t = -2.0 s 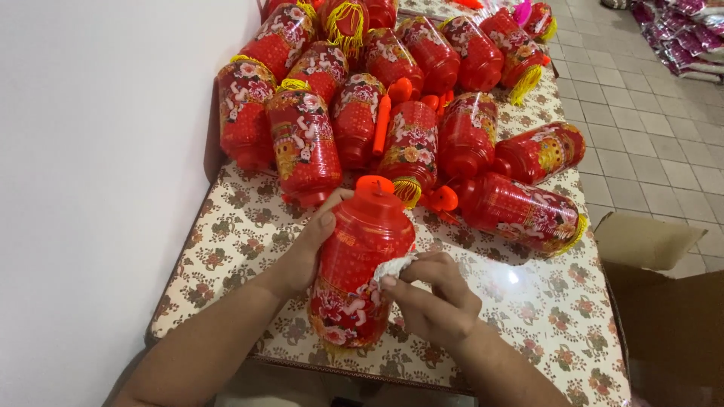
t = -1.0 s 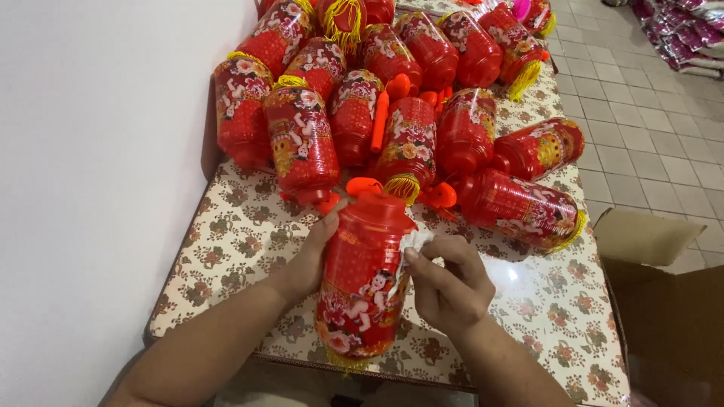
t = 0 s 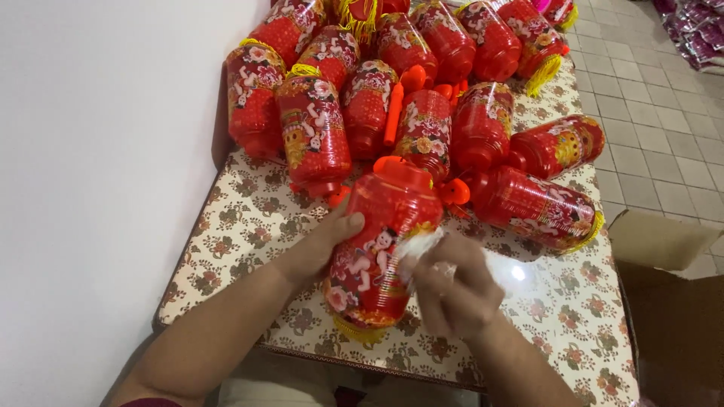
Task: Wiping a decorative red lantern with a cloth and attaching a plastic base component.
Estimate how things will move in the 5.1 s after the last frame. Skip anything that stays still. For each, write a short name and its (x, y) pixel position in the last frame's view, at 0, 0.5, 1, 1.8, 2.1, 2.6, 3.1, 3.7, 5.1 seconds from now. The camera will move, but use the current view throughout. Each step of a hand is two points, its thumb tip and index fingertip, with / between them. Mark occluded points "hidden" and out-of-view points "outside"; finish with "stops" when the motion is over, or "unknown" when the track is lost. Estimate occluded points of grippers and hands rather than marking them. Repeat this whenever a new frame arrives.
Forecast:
small white cloth: (419, 245) (397, 270) (442, 221) (434, 232) (435, 231) (438, 216) (425, 236) (412, 251) (412, 232)
left hand: (372, 219)/(393, 190) (368, 220)/(375, 182) (379, 246)/(380, 193) (365, 224)/(374, 161) (373, 230)/(382, 166) (380, 243)/(399, 181) (367, 235)/(391, 183) (367, 231)/(389, 185) (363, 235)/(395, 179)
right hand: (425, 266)/(407, 271) (415, 286)/(396, 282) (452, 238)/(438, 232) (446, 246)/(428, 230) (443, 239)/(436, 229) (445, 237)/(430, 230) (416, 260)/(414, 258) (402, 273)/(403, 267) (402, 332)/(391, 258)

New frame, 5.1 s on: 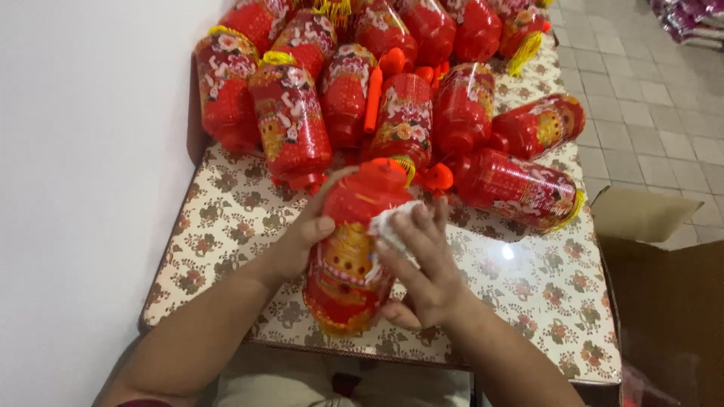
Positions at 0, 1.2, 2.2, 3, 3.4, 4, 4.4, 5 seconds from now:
small white cloth: (394, 220) (406, 211) (433, 221) (406, 230) (385, 243) (409, 233) (381, 257) (413, 231)
left hand: (341, 228)/(374, 168) (327, 201)/(354, 163) (329, 204)/(352, 158) (325, 220)/(352, 156) (326, 217)/(350, 159) (341, 215)/(362, 164) (345, 220)/(363, 170) (355, 235)/(376, 175)
right hand: (387, 321)/(373, 249) (408, 287)/(418, 245) (446, 221)/(450, 218) (414, 242)/(394, 244) (386, 253)/(383, 255) (415, 270)/(411, 236) (382, 275)/(372, 277) (411, 238)/(408, 244)

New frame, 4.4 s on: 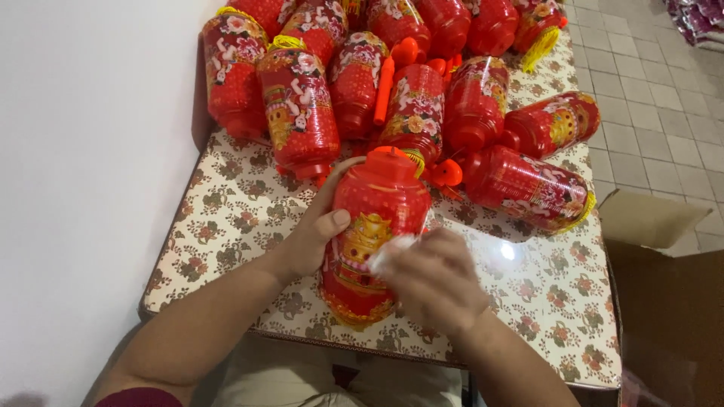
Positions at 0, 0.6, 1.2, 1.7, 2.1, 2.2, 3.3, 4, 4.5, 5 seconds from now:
red decorative lantern: (374, 237) (376, 241) (377, 244) (379, 236) (375, 233) (375, 236) (369, 242) (359, 246) (367, 242) (365, 242)
small white cloth: (390, 253) (424, 228) (420, 227) (430, 218) (421, 228) (418, 232) (413, 235) (405, 232) (380, 253) (369, 274)
left hand: (356, 213)/(375, 163) (365, 229)/(389, 169) (379, 266)/(388, 185) (394, 265)/(376, 176) (393, 264)/(378, 175) (391, 265)/(382, 178) (361, 224)/(376, 169) (358, 204)/(376, 181) (369, 217)/(382, 179) (358, 202)/(376, 174)
right hand: (390, 271)/(380, 273) (421, 234)/(418, 241) (420, 240)/(423, 236) (435, 227)/(433, 224) (424, 239)/(419, 235) (418, 243)/(416, 240) (408, 249)/(409, 247) (396, 241)/(403, 250) (377, 262)/(380, 269) (363, 285)/(366, 286)

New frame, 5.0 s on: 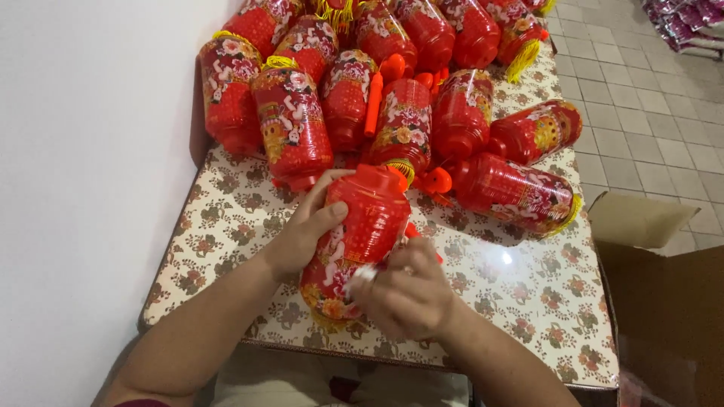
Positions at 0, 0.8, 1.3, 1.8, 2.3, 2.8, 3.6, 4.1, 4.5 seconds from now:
red decorative lantern: (356, 245) (354, 237) (355, 252) (346, 257) (348, 256) (323, 286) (335, 305) (327, 296) (324, 284)
small white cloth: (362, 277) (359, 274) (398, 248) (417, 235) (383, 312) (394, 333) (389, 356) (392, 346) (376, 340)
left hand: (347, 207)/(365, 180) (341, 193)/(362, 182) (333, 192)/(365, 181) (307, 172)/(373, 185) (290, 211)/(352, 206) (239, 266)/(294, 232) (321, 353)/(347, 271) (333, 349)/(335, 278) (320, 324)/(328, 259)
right hand: (356, 288)/(359, 289) (368, 279)/(364, 295) (398, 262)/(397, 274) (411, 247)/(413, 262) (387, 325)/(381, 314) (402, 340)/(394, 339) (391, 372)/(393, 368) (396, 356)/(396, 347) (375, 352)/(379, 349)

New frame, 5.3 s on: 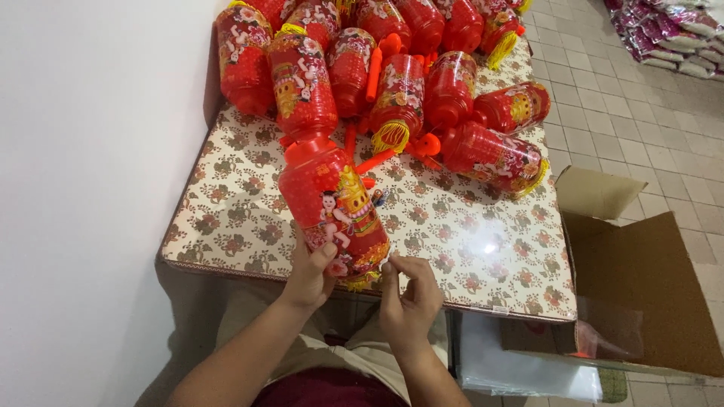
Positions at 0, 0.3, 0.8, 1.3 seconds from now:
red decorative lantern: (334, 210) (342, 201) (348, 200) (347, 195)
left hand: (332, 241)/(324, 199) (339, 240)/(332, 199) (341, 232)/(343, 198) (343, 242)/(349, 202)

